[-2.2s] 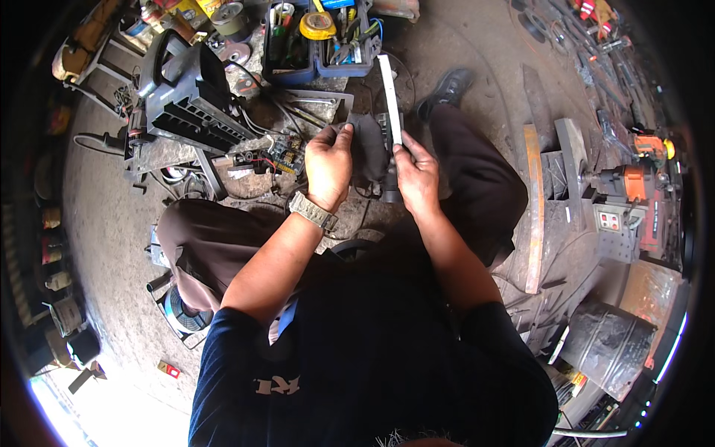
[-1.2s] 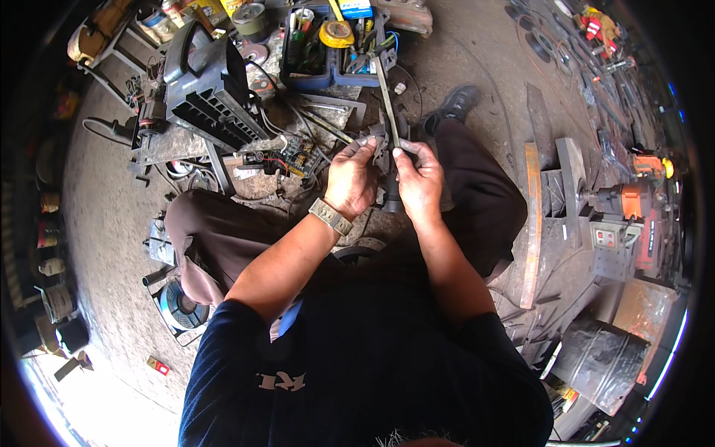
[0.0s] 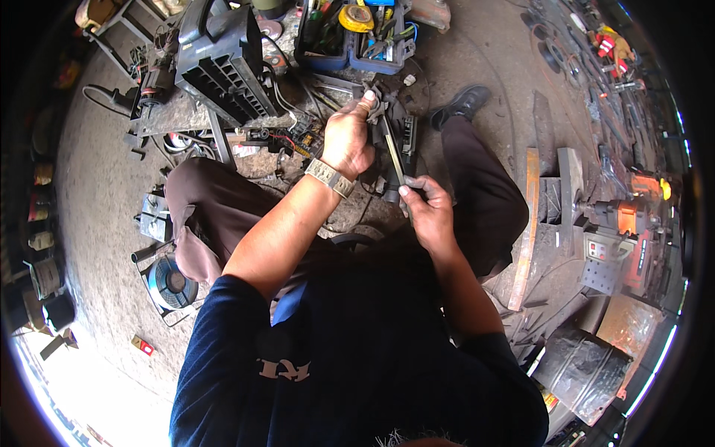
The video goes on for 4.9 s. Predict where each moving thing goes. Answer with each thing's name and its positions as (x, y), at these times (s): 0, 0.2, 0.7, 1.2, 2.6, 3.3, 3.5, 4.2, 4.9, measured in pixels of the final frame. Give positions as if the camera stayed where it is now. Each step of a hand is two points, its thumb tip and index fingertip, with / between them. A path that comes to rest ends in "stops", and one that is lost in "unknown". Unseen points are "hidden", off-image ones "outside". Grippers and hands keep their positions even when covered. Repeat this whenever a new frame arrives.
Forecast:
long flat metal rail: (390, 143) (391, 127) (390, 108) (395, 118) (429, 105) (450, 97) (446, 98) (414, 116) (397, 142)
dark dirty rag: (375, 115) (392, 129) (389, 130) (383, 134) (397, 141) (386, 156) (387, 149) (390, 147) (380, 127)
left hand: (373, 94)/(380, 98) (387, 112)/(397, 112) (387, 109)/(396, 105) (394, 121)/(398, 118) (403, 145)/(399, 152) (386, 139)/(392, 145) (387, 134)/(393, 142) (400, 142)/(402, 142) (388, 121)/(387, 120)
right hand: (400, 187)/(400, 185) (398, 168)/(399, 166) (411, 144)/(417, 127) (446, 110)/(441, 101) (454, 62)/(453, 69) (491, 57)/(488, 57) (476, 62)/(471, 60) (432, 73)/(425, 77) (412, 107)/(409, 109)

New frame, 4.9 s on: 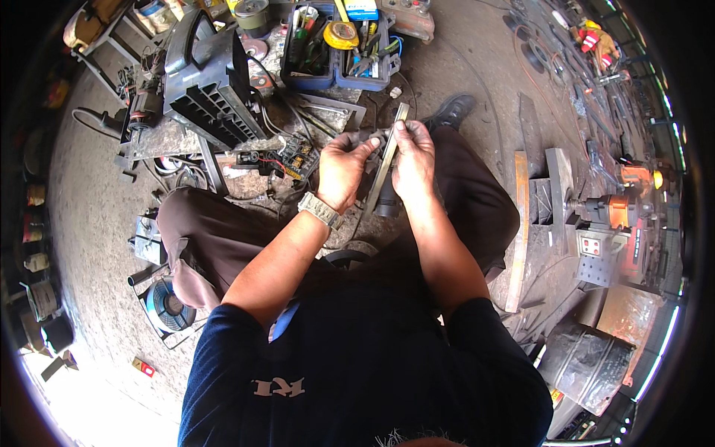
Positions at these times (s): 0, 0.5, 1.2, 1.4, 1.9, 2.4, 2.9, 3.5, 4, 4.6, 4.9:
long flat metal rail: (387, 160) (390, 171) (397, 148) (406, 134) (408, 129) (388, 138) (377, 137) (371, 128) (371, 131) (378, 136) (383, 135)
dark dirty rag: (369, 145) (364, 142) (380, 163) (388, 178) (374, 159) (372, 173) (372, 172) (394, 163) (416, 149) (392, 135) (401, 129)
left hand: (376, 140)/(375, 138) (363, 130)/(367, 135) (387, 164)/(388, 161) (392, 177)/(393, 170) (376, 154)/(379, 145) (386, 141)/(392, 133) (370, 130)/(378, 120) (364, 122)/(370, 117) (373, 129)/(376, 122) (380, 143)/(378, 130) (383, 143)/(380, 130)
right hand: (399, 123)/(397, 126) (389, 137)/(392, 137) (401, 100)/(402, 103) (413, 82)/(414, 87) (415, 83)/(412, 87) (378, 99)/(386, 102) (396, 161)/(392, 150) (406, 162)/(406, 161) (428, 125)/(428, 122) (394, 106)/(396, 99) (402, 94)/(403, 91)

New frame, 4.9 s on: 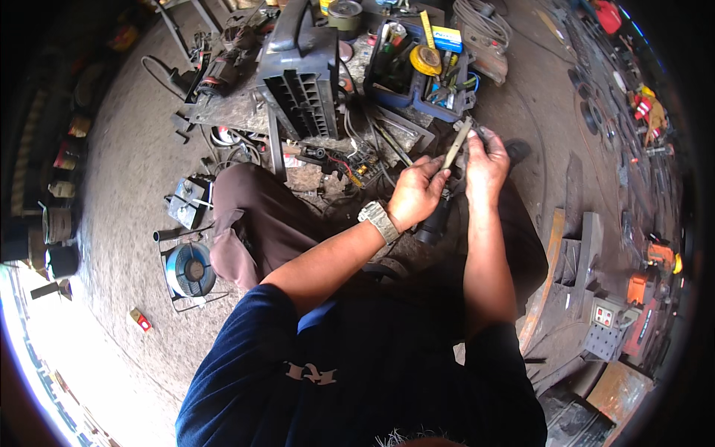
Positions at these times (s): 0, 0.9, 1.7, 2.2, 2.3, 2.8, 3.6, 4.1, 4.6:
long flat metal rail: (446, 165) (438, 157) (437, 153) (434, 158) (434, 157) (434, 147) (430, 132) (433, 145) (456, 155)
dark dirty rag: (461, 163) (446, 169) (434, 190) (428, 204) (427, 206) (424, 212) (403, 237) (435, 222) (470, 160)
left hand: (444, 173)/(443, 160) (438, 162)/(436, 148) (435, 159)/(434, 147) (434, 161)/(432, 150) (434, 160)/(432, 150) (433, 151)/(432, 143) (430, 137)/(428, 129) (429, 125)/(441, 134) (456, 161)/(461, 160)
right hand: (470, 131)/(471, 128) (453, 142)/(450, 137) (444, 163)/(443, 157) (436, 181)/(434, 174) (435, 185)/(433, 177) (425, 196)/(425, 193) (406, 225)/(407, 220) (446, 210)/(450, 200) (467, 151)/(475, 146)

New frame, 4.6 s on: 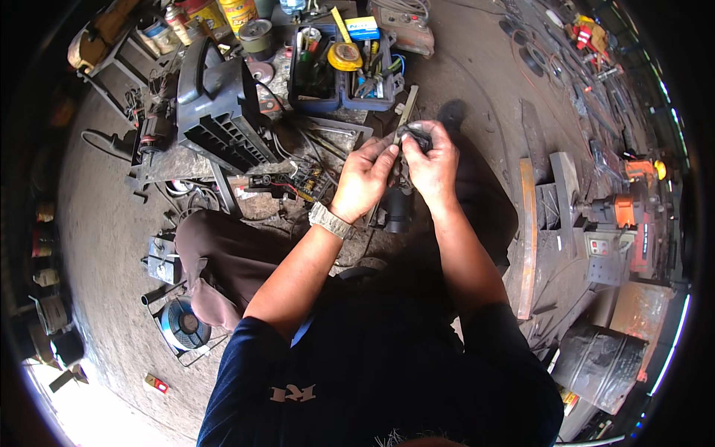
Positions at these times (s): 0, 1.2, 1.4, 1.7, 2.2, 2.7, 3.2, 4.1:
long flat metal rail: (395, 143) (150, 154) (116, 174) (150, 167) (183, 139) stops
dark dirty rag: (411, 143) (318, 209) (255, 215) (212, 170) (208, 168) (222, 182) (235, 190) (244, 203)
left hand: (396, 149)/(402, 146) (143, 157)/(154, 141) (107, 177)/(119, 167) (143, 164)/(151, 157) (183, 134)/(188, 131) stops
right hand: (406, 135)/(413, 128) (307, 177)/(307, 177) (252, 201)/(248, 187) (207, 158)/(210, 136) (203, 147)/(210, 137) (216, 154)/(218, 149) (231, 164)/(234, 161) (247, 177)/(249, 172)

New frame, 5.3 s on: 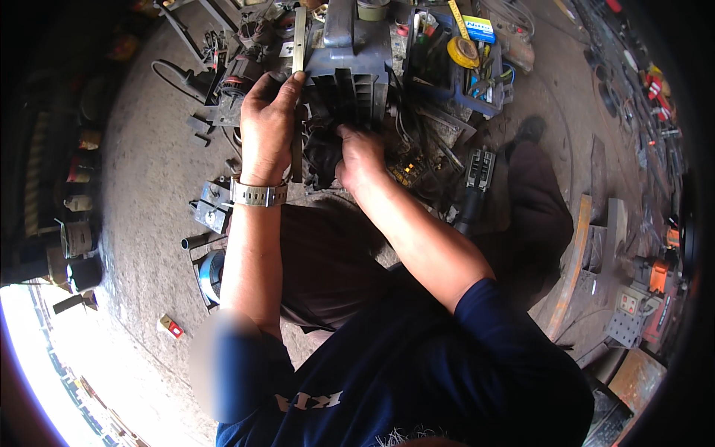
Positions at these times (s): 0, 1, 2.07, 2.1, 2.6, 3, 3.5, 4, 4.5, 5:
long flat metal rail: (298, 84) (291, 82) (337, 144) (337, 143) (345, 138) (341, 136) (346, 137) (348, 145) (345, 118) (344, 115)
dark dirty rag: (326, 151) (326, 158) (395, 233) (396, 233) (366, 217) (367, 220) (370, 222) (398, 210) (419, 224) (418, 232)
left hand: (298, 75)/(301, 77) (292, 78)/(291, 83) (343, 141)/(334, 141) (344, 139)/(335, 140) (350, 131)/(340, 135) (355, 131)/(340, 137) (353, 134)/(343, 134) (320, 143)/(323, 141) (332, 116)/(342, 112) (333, 119)/(338, 112)
right hand: (335, 121)/(331, 113) (333, 137)/(327, 123) (396, 230)/(391, 216) (396, 229)/(390, 216) (358, 196)/(360, 183) (354, 188)/(355, 183) (359, 191)/(362, 188) (404, 174)/(396, 163) (417, 195)/(414, 192) (416, 206)/(413, 202)

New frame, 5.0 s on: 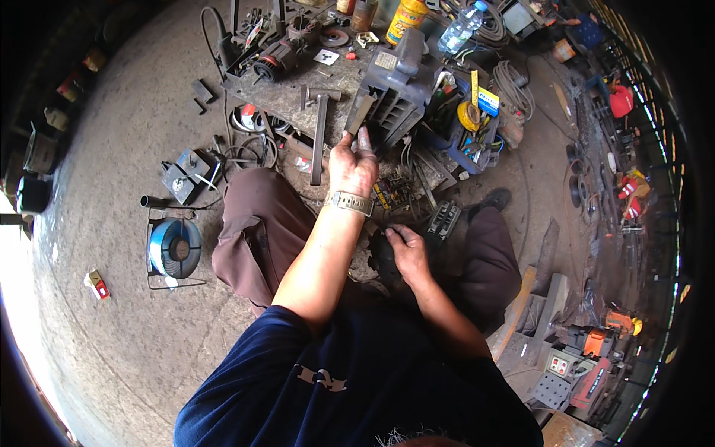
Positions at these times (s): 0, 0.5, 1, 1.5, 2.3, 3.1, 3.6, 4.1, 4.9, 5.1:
long flat metal rail: (353, 131) (352, 124) (352, 124) (346, 128) (336, 117) (329, 119) (329, 118) (338, 120) hidden hidden
dark dirty rag: (383, 255) (381, 257) (382, 261) (382, 263) (376, 260) (375, 261) (376, 261) (393, 254) (388, 153) (401, 141)
left hand: (342, 131)/(349, 126) (343, 128)/(350, 124) (343, 127)/(348, 124) (344, 136)/(332, 136) (341, 135)/(331, 124) (336, 146)/(325, 140) (333, 146)/(325, 139) (364, 152)/(359, 150) (383, 126)/(371, 121) (399, 117)/(390, 113)
right hand: (388, 231)/(385, 227) (387, 236)/(384, 233) (386, 239)/(382, 236) (382, 242)/(382, 238) (375, 240)/(374, 235) (373, 241)/(373, 236) (372, 244)/(374, 234) (394, 242)/(392, 232) (415, 153)/(422, 133) (417, 138)/(416, 116)

